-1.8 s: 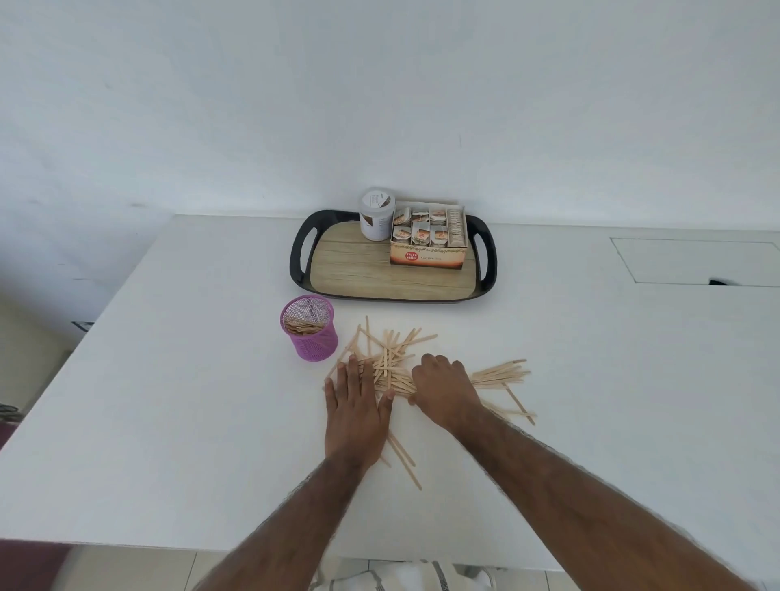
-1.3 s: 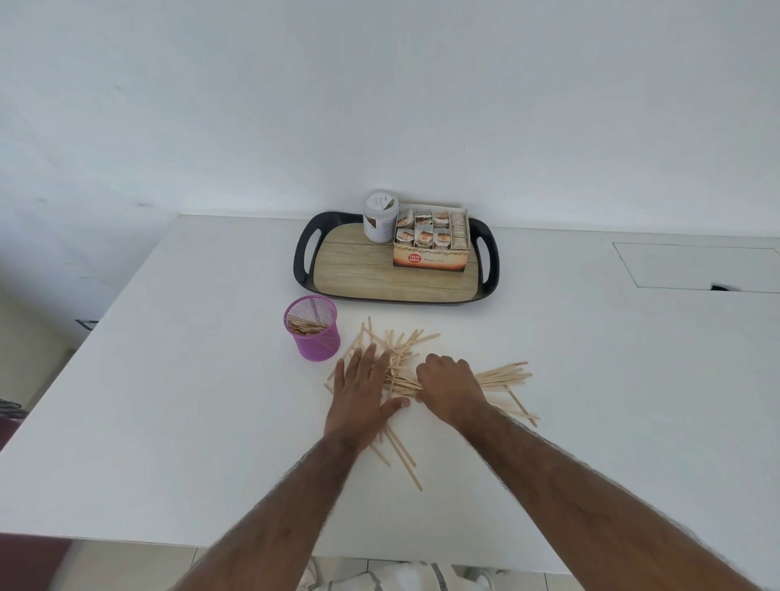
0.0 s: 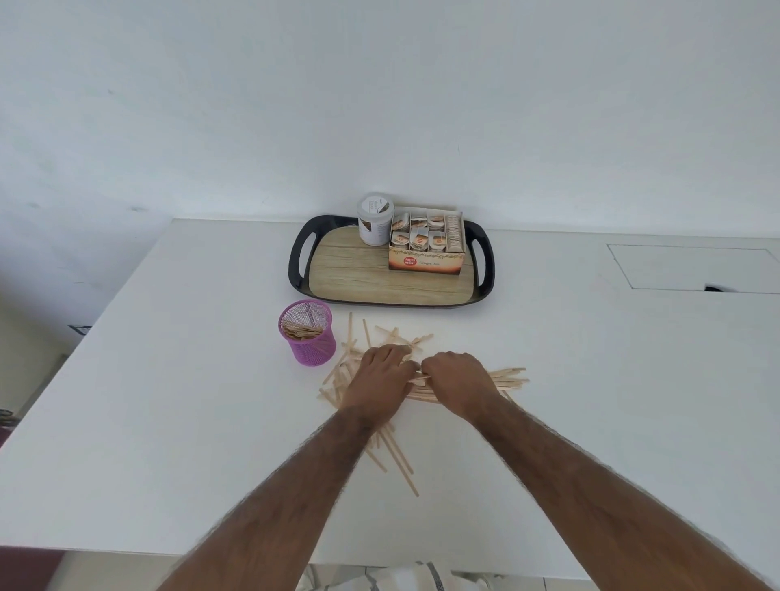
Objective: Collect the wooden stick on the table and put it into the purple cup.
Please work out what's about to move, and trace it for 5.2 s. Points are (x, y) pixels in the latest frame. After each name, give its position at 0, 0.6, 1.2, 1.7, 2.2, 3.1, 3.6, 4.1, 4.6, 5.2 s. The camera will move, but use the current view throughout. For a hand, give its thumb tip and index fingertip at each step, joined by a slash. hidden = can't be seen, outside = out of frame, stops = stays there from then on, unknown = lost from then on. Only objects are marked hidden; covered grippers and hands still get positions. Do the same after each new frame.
bundle of wooden sticks: (418, 375) (420, 368) (430, 361) (436, 357) (420, 339) (447, 302) (432, 316) (421, 316) (405, 337) (434, 310)
left hand: (406, 382)/(413, 367) (403, 373)/(411, 373) (385, 373)/(408, 322) (418, 365)/(414, 349) (401, 350)/(405, 335) (398, 347)/(413, 334) (392, 321)/(421, 313) (408, 309)/(415, 322) (375, 275)/(409, 277) (383, 332)/(430, 329)
right hand: (434, 372)/(430, 374) (430, 372)/(429, 368) (464, 363)/(458, 366) (462, 357)/(464, 367) (440, 352)/(434, 362) (424, 301)/(438, 324) (406, 285)/(416, 311) (416, 285)/(401, 313) (406, 344)/(420, 362) (404, 278)/(415, 308)

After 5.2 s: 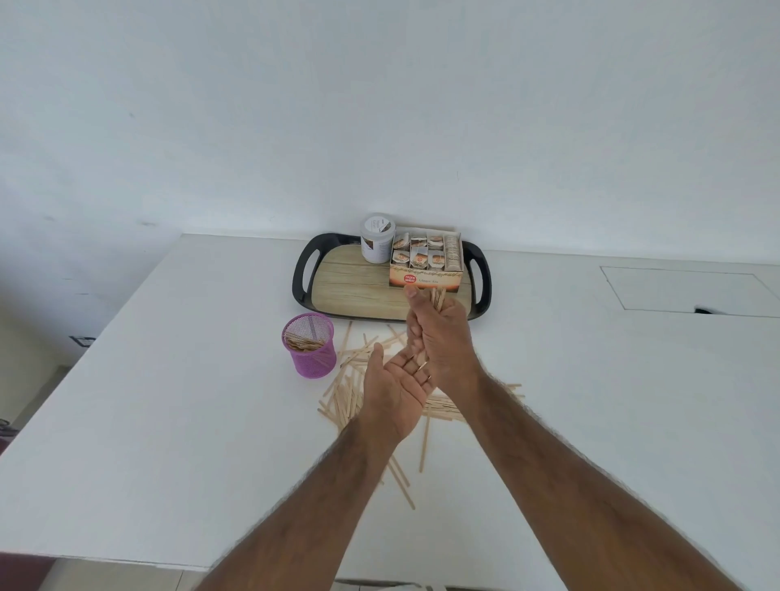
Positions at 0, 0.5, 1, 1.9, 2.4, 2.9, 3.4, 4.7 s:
bundle of wooden sticks: (433, 323) (417, 348) (421, 344) (416, 348) (419, 346) (405, 349) (391, 355) (305, 329)
left hand: (383, 345)/(429, 343) (415, 341)/(430, 339) (403, 329)/(406, 352) (404, 332)/(411, 353) (406, 319)/(409, 351) (386, 323)/(390, 352) (366, 332)/(369, 363) (292, 401)/(279, 379)
right hand: (405, 293)/(415, 321) (424, 287)/(417, 324) (434, 294)/(438, 302) (426, 320)/(446, 349) (431, 319)/(437, 348) (425, 342)/(422, 338) (418, 351)/(414, 345) (312, 307)/(317, 310)

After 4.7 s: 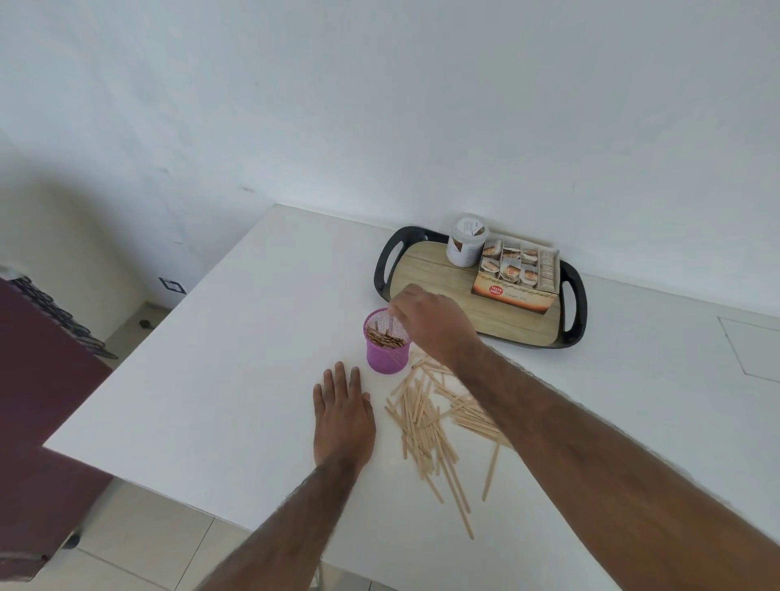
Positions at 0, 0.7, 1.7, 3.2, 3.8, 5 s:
bundle of wooden sticks: hidden hidden (449, 388) (456, 415) (458, 411) (465, 387)
pile of loose wooden sticks: (453, 414) (455, 416) (466, 420) (548, 439) (555, 439) (511, 441)
left hand: (361, 394)/(351, 367) (429, 415)/(419, 378) (444, 426)/(421, 379) (450, 427)/(449, 400) (452, 415)/(451, 415) (432, 380)/(445, 365)
right hand: (403, 305)/(406, 309) (446, 360)/(416, 333) (492, 391)/(479, 376) (465, 430)/(476, 408) (470, 415)/(470, 407) (488, 393)/(487, 397)

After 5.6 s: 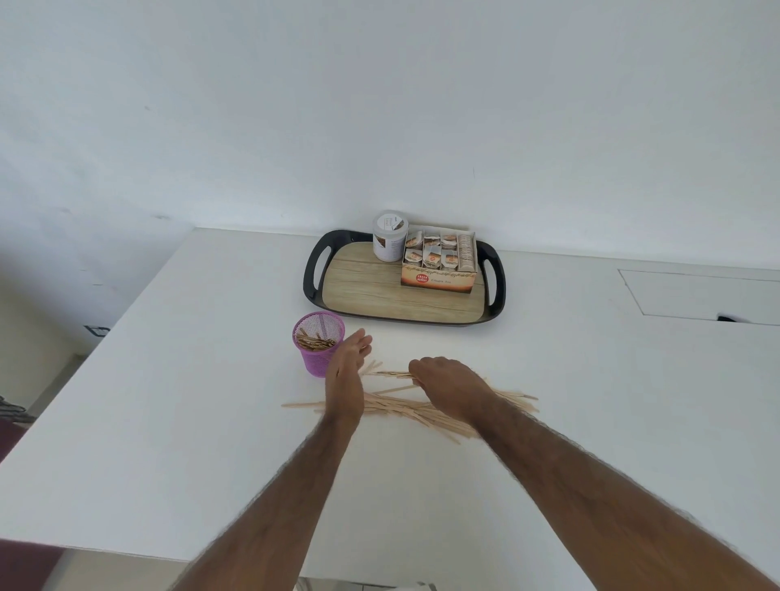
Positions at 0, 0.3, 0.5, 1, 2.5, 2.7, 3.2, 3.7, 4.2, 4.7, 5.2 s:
bundle of wooden sticks: (397, 374) (401, 369) (416, 339) (456, 325) (442, 332) (433, 342) (428, 347) (426, 352) (423, 355) (422, 351) (427, 355)
left hand: (359, 347)/(370, 332) (383, 330)/(398, 326) (369, 337)/(388, 334) (389, 351)/(429, 355) (427, 330)/(431, 355) (418, 332)/(423, 360) (409, 330)/(414, 357) (414, 327)/(400, 359) (391, 322)/(409, 352) (401, 319)/(422, 355) (405, 335)/(408, 370)
right hand: (420, 374)/(418, 377) (407, 371)/(403, 370) (403, 343)/(424, 353) (440, 276)/(454, 304) (430, 312)/(416, 328) (422, 317)/(413, 330) (447, 312)/(425, 331) (445, 339)/(445, 350) (445, 335)/(438, 351) (441, 326)/(436, 348) (439, 331)/(430, 349)

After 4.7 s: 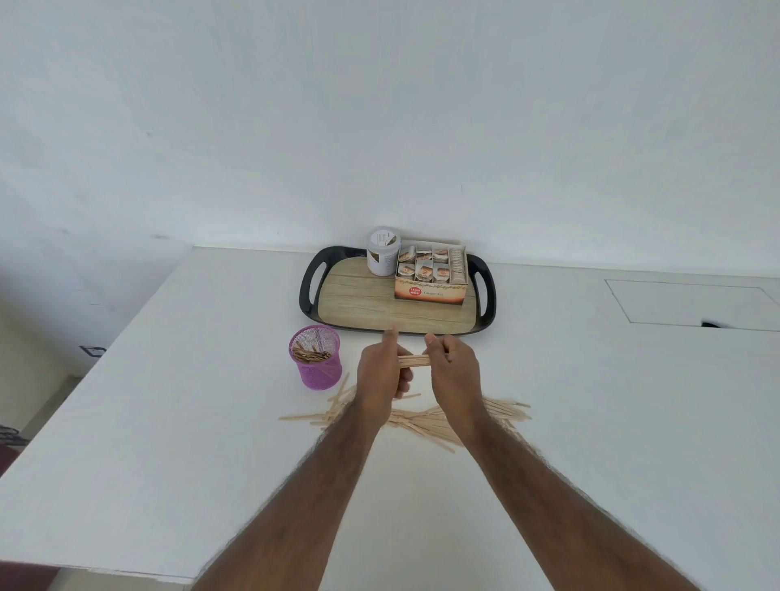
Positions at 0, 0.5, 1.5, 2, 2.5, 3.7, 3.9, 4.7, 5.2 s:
bundle of wooden sticks: (414, 361) (419, 365) (355, 333) (317, 342) (314, 352) hidden hidden hidden hidden
left hand: (394, 330)/(414, 364) (398, 345)/(400, 379) (300, 404)/(288, 396) (307, 412)/(293, 391) (350, 426)/(329, 395) (386, 439)/(363, 386) (392, 443)/(370, 392) (401, 421)/(397, 405) (401, 412)/(401, 409)
right hand: (432, 335)/(428, 357) (430, 340)/(421, 358) (373, 317)/(365, 316) (317, 334)/(319, 330) (468, 370)/(455, 364) (445, 435)/(461, 381) (440, 459)/(457, 400) (414, 419)/(418, 403) (420, 412)/(415, 403)

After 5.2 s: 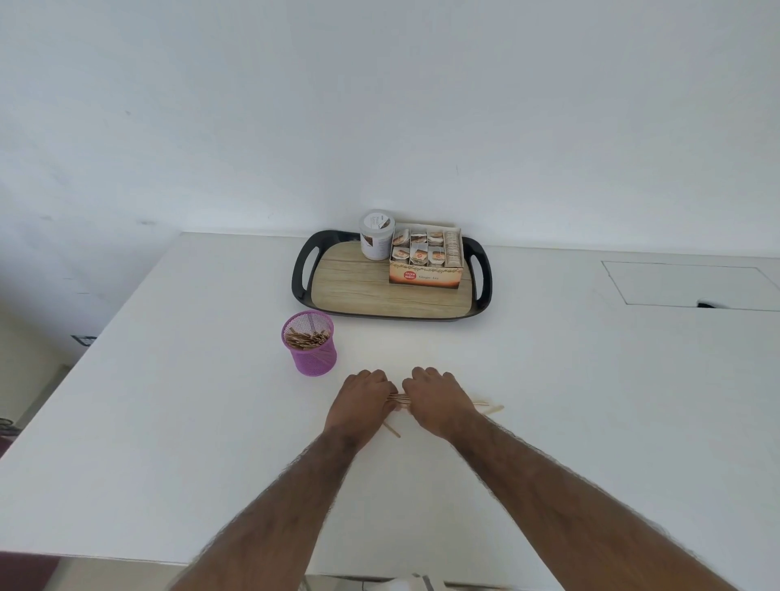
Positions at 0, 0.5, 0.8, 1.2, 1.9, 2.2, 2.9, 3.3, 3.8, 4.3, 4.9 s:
bundle of wooden sticks: (401, 397) (402, 386) (401, 374) (400, 374) (429, 306) (412, 333) (406, 314) (416, 317) (406, 327) stops
left hand: (396, 397)/(396, 393) (400, 385)/(394, 389) (393, 362)/(388, 371) (366, 333)/(398, 351) (360, 341)/(412, 338) (366, 323)/(404, 318) (405, 300)/(420, 297) (408, 319)/(429, 325) (389, 320)/(405, 338) (379, 307)/(388, 339) (378, 307)/(406, 321)
right hand: (416, 396)/(411, 388) (418, 384)/(410, 381) (421, 377)/(414, 375) (405, 375)/(405, 369) (407, 274)/(416, 305) (389, 285)/(400, 311) (384, 287)/(384, 296) (395, 296)/(405, 329) (414, 289)/(409, 312) (424, 310)/(434, 332) (421, 303)/(428, 331)

